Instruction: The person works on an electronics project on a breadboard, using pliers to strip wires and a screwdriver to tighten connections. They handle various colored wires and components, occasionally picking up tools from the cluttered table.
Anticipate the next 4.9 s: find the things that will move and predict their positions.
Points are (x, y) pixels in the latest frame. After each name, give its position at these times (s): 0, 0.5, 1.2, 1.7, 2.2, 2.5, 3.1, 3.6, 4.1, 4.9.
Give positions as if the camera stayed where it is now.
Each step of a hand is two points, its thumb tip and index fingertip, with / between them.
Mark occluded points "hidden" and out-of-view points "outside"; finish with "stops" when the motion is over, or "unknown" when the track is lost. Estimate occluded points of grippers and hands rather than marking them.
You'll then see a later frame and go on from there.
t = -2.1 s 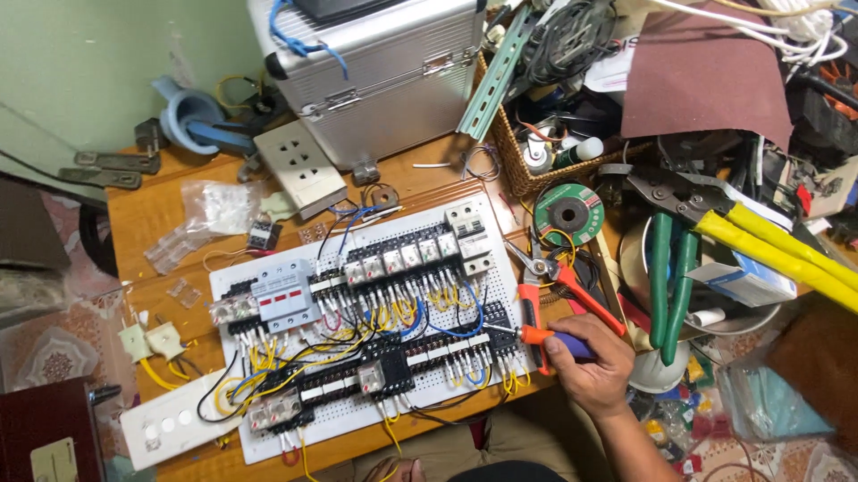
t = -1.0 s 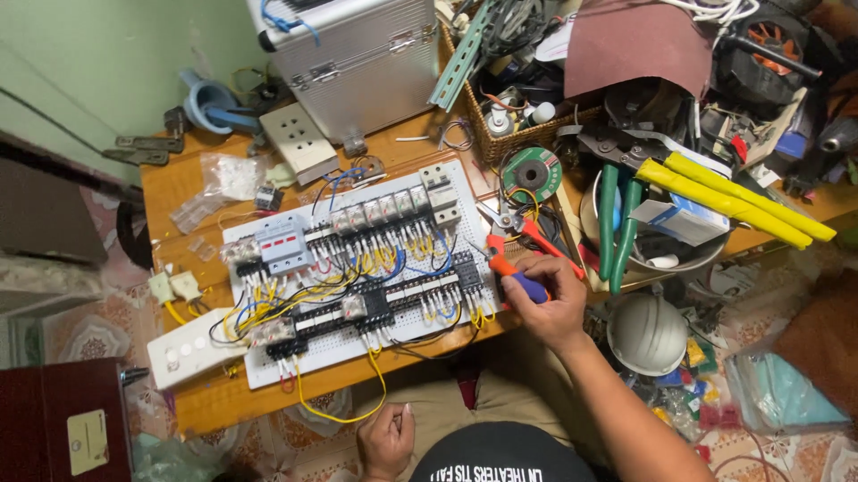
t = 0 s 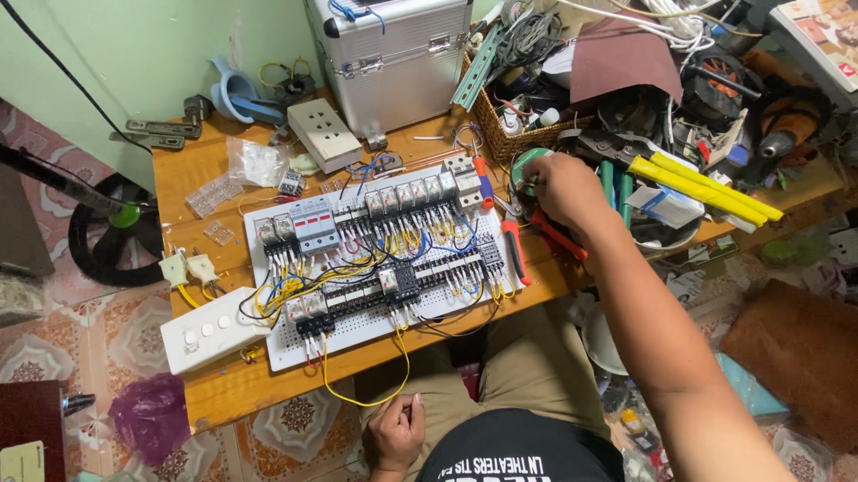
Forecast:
red-handled wire snips: (528, 228) (528, 228) (528, 228) (528, 228) (528, 228) (528, 228) (528, 228) (528, 228) (530, 220) (605, 155)
short yellow wire: hidden hidden (576, 129) (563, 262) (514, 424) (508, 411) (531, 405) (501, 419) (468, 411) (441, 413)
left hand: (415, 397)/(415, 410) (413, 400)/(415, 416) (418, 409)/(417, 422) (480, 400)/(476, 379) (516, 424)/(529, 408) (501, 403)/(499, 389) (546, 416)/(540, 400) (471, 378)/(485, 392) (445, 429)/(449, 426) (393, 420)/(422, 422)
right hand: (548, 183)/(526, 179) (547, 178)/(544, 177) (590, 140)/(587, 115) (572, 266)/(572, 249) (517, 368)/(519, 366) (528, 394)/(512, 376) (548, 368)/(541, 381) (517, 386)/(510, 404) (559, 226)/(558, 200) (634, 175)/(626, 172)

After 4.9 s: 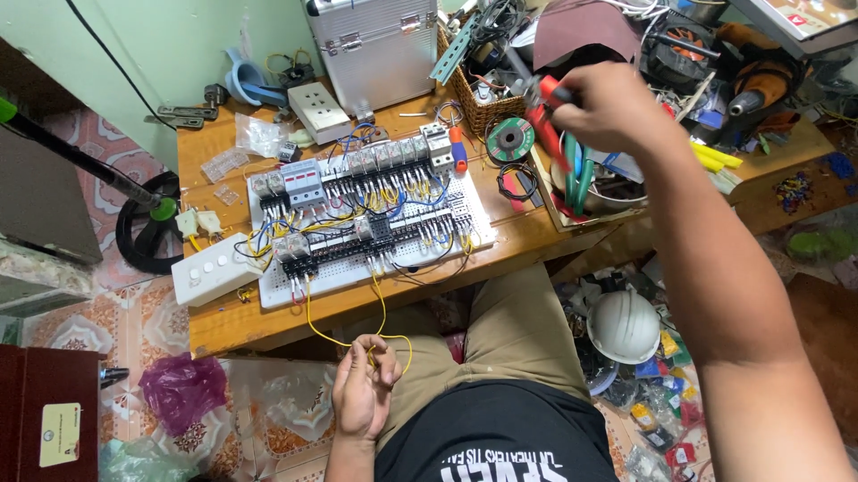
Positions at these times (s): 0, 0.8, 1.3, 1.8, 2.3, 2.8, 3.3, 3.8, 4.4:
red-handled wire snips: (544, 102) (511, 273) (488, 289) (490, 298) (482, 301) (480, 321) (487, 340) (530, 287) (562, 251)
short yellow wire: (404, 344) (441, 256) (457, 268) (456, 288) (444, 296) (452, 313) (454, 337) (415, 370) (388, 372)
left hand: (357, 344)/(383, 347) (433, 256)/(439, 254) (460, 271)/(464, 266) (466, 278)/(473, 278) (463, 287)/(459, 280) (450, 311)/(453, 308) (454, 328)/(461, 324) (398, 360)/(415, 350) (373, 365)/(379, 361)
right hand: (564, 112)/(561, 113) (504, 307)/(497, 240) (472, 311)/(476, 252) (477, 317)/(479, 260) (474, 322)/(472, 270) (471, 345)/(466, 289) (478, 364)/(465, 314) (527, 304)/(525, 248) (563, 251)/(559, 225)

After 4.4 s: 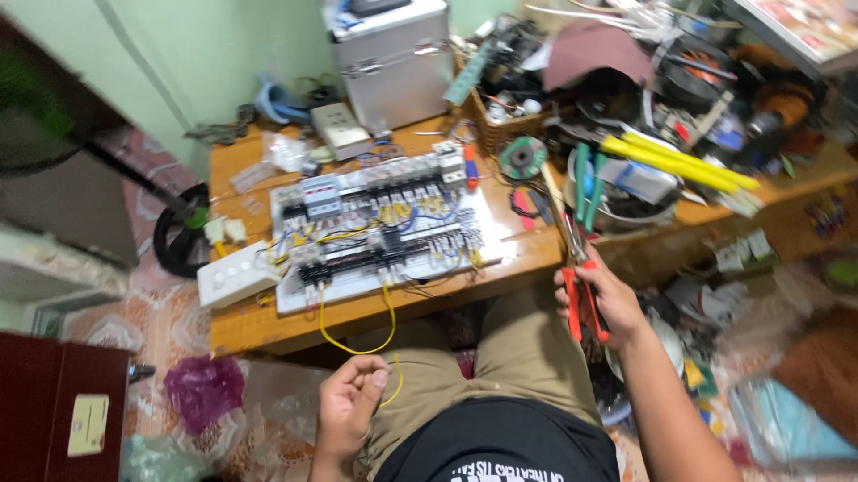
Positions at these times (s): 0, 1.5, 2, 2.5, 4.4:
red-handled wire snips: (578, 270) (475, 124) (625, 142) (624, 128) (634, 146)
short yellow wire: (398, 383) (328, 381) (379, 384) (407, 384) hidden
left hand: (384, 374)/(391, 371) (327, 395)/(337, 393) (379, 357)/(392, 352) (385, 348)/(399, 351) (347, 369)/(362, 373)
right hand: (578, 270)/(574, 244) (436, 151)/(426, 95) (602, 155)/(616, 115) (577, 135)/(599, 92) (301, 156)/(303, 154)

